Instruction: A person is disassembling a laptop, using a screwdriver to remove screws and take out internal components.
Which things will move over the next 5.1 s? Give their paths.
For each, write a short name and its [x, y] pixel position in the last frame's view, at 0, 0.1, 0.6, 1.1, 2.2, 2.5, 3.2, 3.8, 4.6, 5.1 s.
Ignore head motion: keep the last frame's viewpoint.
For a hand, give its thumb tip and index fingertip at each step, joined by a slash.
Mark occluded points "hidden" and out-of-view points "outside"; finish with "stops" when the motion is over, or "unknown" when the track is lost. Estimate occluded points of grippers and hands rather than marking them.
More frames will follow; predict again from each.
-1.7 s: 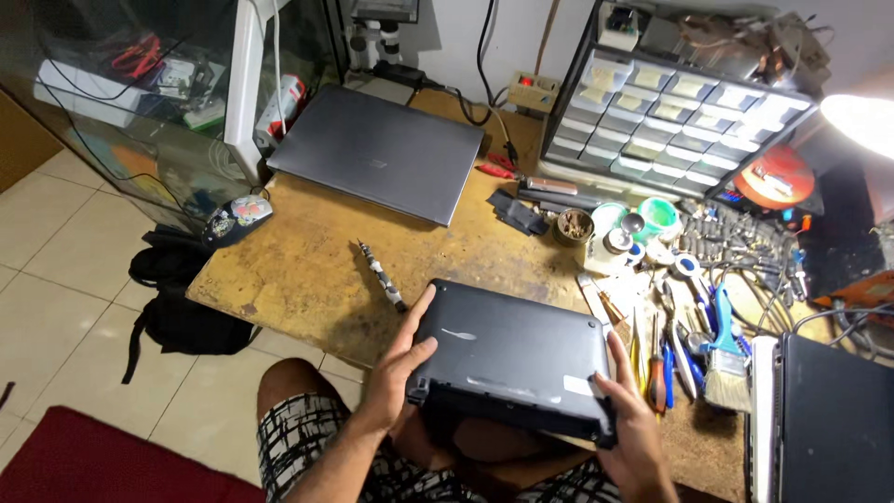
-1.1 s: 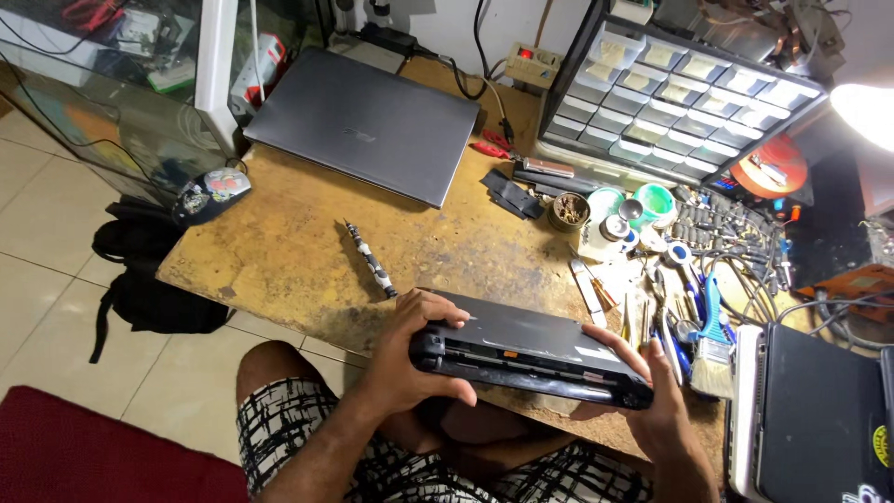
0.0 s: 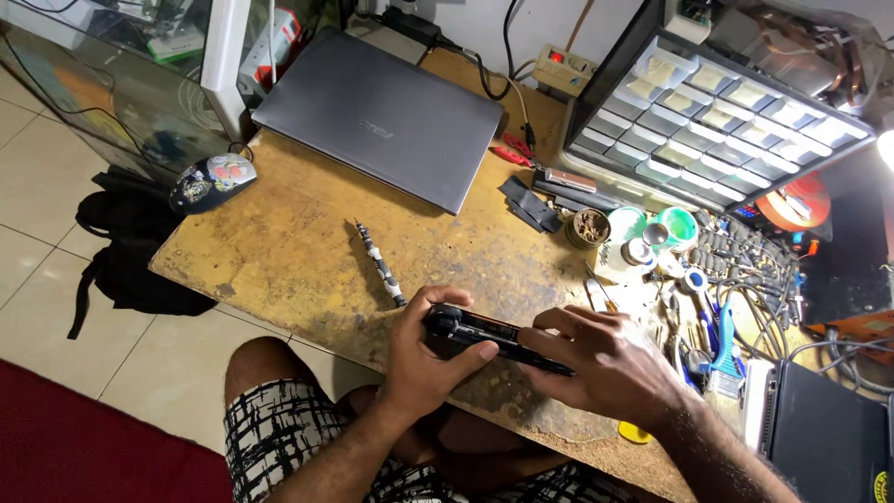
small black laptop: [500, 342] [503, 345] [530, 382] [509, 382] [507, 365] [507, 365] [507, 365] [501, 369] stops
laptop bottom cover with orange strip: [496, 321] [498, 322] [510, 310] [577, 253] [291, 262] [312, 254] [306, 244] stops
black and white screwdriver: [379, 263] [379, 263] [379, 263] [379, 263] [395, 244] [468, 248] [589, 358] [501, 289] [434, 275] [435, 280]
left hand: [489, 341]/[467, 303] [491, 337]/[469, 291] [487, 387]/[453, 326] [448, 449]/[435, 407] [248, 303]/[226, 285] [267, 284]/[238, 267] [374, 358]/[369, 345] [420, 293]/[433, 272] [417, 294]/[437, 285] [420, 295]/[437, 283]
right hand: [518, 363]/[515, 341] [514, 375]/[521, 340] [555, 318]/[533, 297] [664, 278]/[670, 248] [393, 260]/[396, 256] [478, 262]/[471, 250] [597, 385]/[605, 370] [492, 291]/[491, 289] [444, 279]/[455, 277] [439, 274]/[455, 276]

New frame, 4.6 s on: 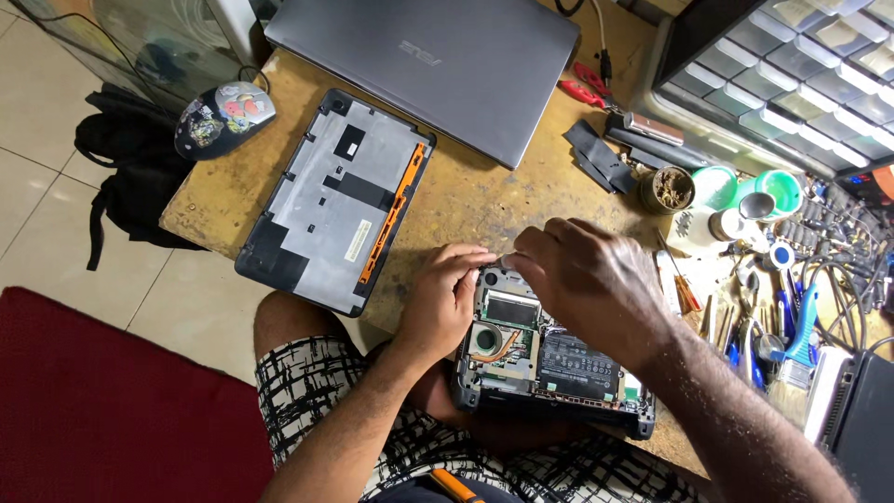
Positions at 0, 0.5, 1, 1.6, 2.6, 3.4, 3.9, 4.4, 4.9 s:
small black laptop: [553, 352] [556, 355] [563, 361] [565, 359] [576, 358] [570, 364] stops
black and white screwdriver: [508, 261] [511, 271] [511, 277] [515, 272] [612, 292] [590, 290] [593, 288] [570, 289] [572, 299]
left hand: [471, 268]/[495, 259] [474, 268]/[494, 256] [484, 275]/[491, 257] [485, 275]/[494, 257] [421, 226]/[411, 225] [539, 310]/[554, 280] [526, 296]/[556, 269] [522, 296]/[555, 270] [520, 293]/[546, 277]
right hand: [514, 261]/[525, 258] [508, 256]/[526, 257] [529, 269]/[504, 259] [529, 266]/[507, 257] [601, 281]/[600, 286] [586, 288]/[594, 292] [583, 283]/[589, 288] [566, 287]/[584, 280] [577, 293]/[587, 281]

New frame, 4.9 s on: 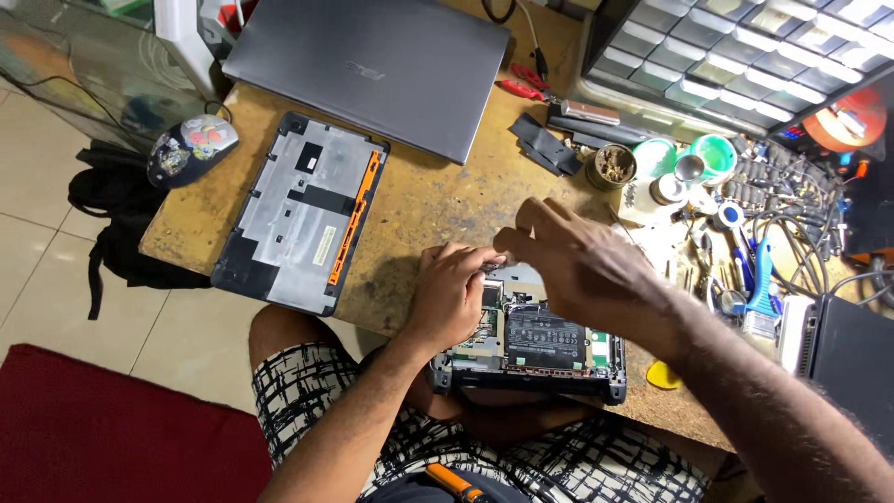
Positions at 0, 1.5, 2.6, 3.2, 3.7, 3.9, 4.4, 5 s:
black and white screwdriver: [503, 260] [540, 247] [589, 272] [592, 270] [600, 270] [601, 269] [597, 270] [583, 273]
left hand: [477, 274]/[499, 255] [487, 256]/[483, 255] [427, 232]/[419, 211] [480, 270]/[484, 256] [480, 270]/[485, 257] stops
right hand: [519, 261]/[529, 250] [554, 255]/[547, 245] [615, 280]/[593, 283] [596, 280]/[602, 281] [612, 278]/[608, 273] [613, 271]/[614, 270] [595, 273]/[617, 275] [589, 276]/[609, 264]

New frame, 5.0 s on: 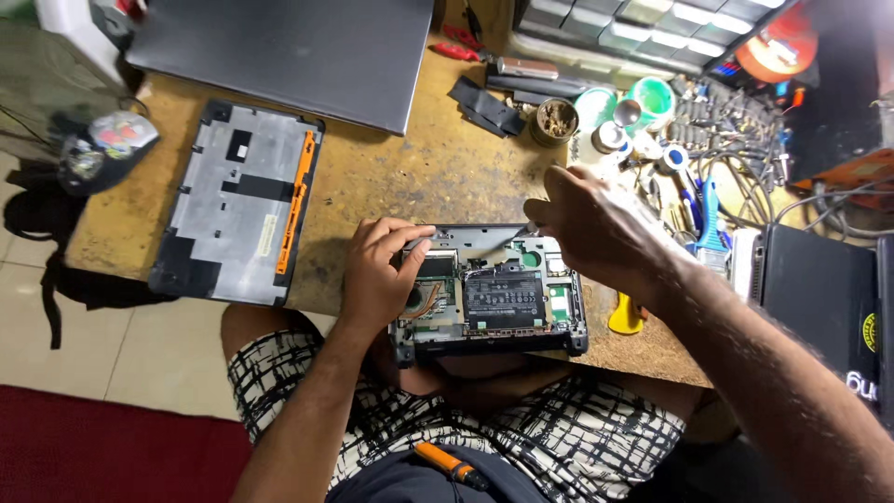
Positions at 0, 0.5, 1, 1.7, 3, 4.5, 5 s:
black and white screwdriver: [531, 228] [536, 220] [544, 218] [546, 221] [600, 218] [593, 219] [613, 212]
left hand: [426, 242]/[432, 231] [423, 240]/[433, 229] [423, 239]/[436, 230] [479, 242]/[483, 226] [422, 231]/[415, 232] [418, 229]/[417, 230] [410, 228]/[415, 226]
right hand: [536, 230]/[555, 215] [547, 218]/[514, 181] [563, 226]/[531, 195] [558, 225]/[550, 215] [605, 218]/[614, 226] [611, 214]/[590, 203] [618, 220]/[619, 213]

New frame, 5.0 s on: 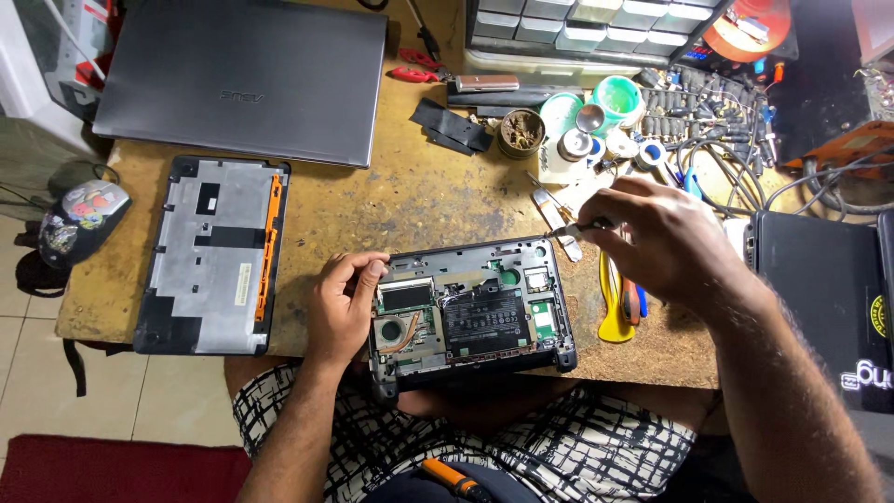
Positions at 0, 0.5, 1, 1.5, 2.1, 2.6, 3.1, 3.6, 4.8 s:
black and white screwdriver: [577, 228] [489, 278] [480, 280] [492, 277] [521, 281] [519, 282] [525, 282] [575, 287] [461, 297]
left hand: [378, 264]/[385, 261] [415, 292]/[414, 277] [309, 252]/[291, 254] [305, 241]/[292, 234] [300, 275]/[289, 268] [289, 243]/[287, 245] [397, 297]/[400, 293] [455, 290]/[452, 289] [411, 305]/[430, 302]
right hand: [582, 235]/[583, 228] [493, 287]/[500, 274] [492, 294]/[499, 280] [508, 292]/[516, 279] [538, 295]/[541, 281] [534, 295]/[541, 281] [534, 295]/[547, 279] [593, 274]/[578, 274] [451, 300]/[469, 284]

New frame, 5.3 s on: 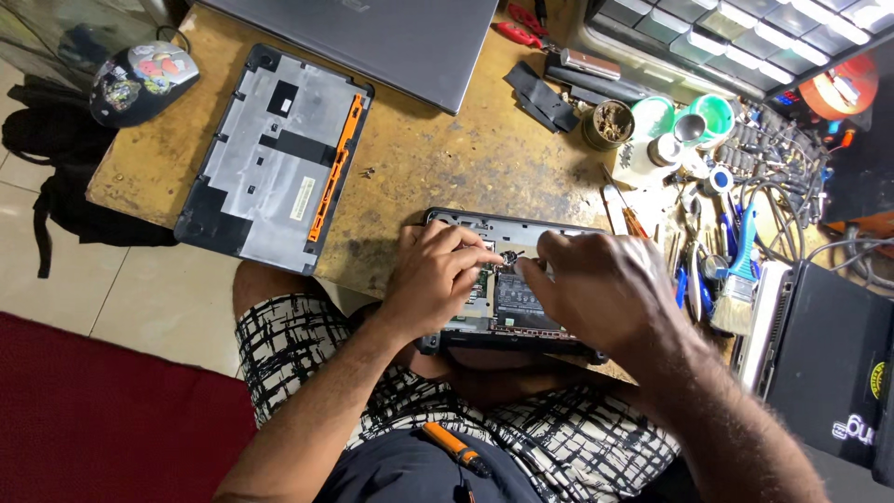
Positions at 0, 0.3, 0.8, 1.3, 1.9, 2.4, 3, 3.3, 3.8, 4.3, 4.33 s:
black and white screwdriver: [531, 264] [522, 262] [524, 263] [513, 259] [523, 268] [517, 265] [529, 266] [532, 271] [584, 255] [599, 258] [599, 258]
left hand: [475, 266]/[490, 264] [471, 259]/[491, 257] [477, 268]/[492, 258] [479, 267]/[491, 258] [485, 268]/[493, 258] [492, 271]/[494, 265] [500, 273]/[497, 268] [499, 274]/[497, 268] [494, 244]/[487, 246] [355, 186]/[348, 180] [358, 186]/[351, 177]
right hand: [529, 260]/[550, 265] [507, 271]/[535, 256] [527, 275]/[544, 274] [527, 271]/[536, 241] [522, 280]/[538, 272] [530, 272]/[522, 268] [539, 277]/[536, 269] [546, 278]/[539, 277] [602, 271]/[606, 254] [626, 270]/[630, 270] [624, 272]/[628, 271]

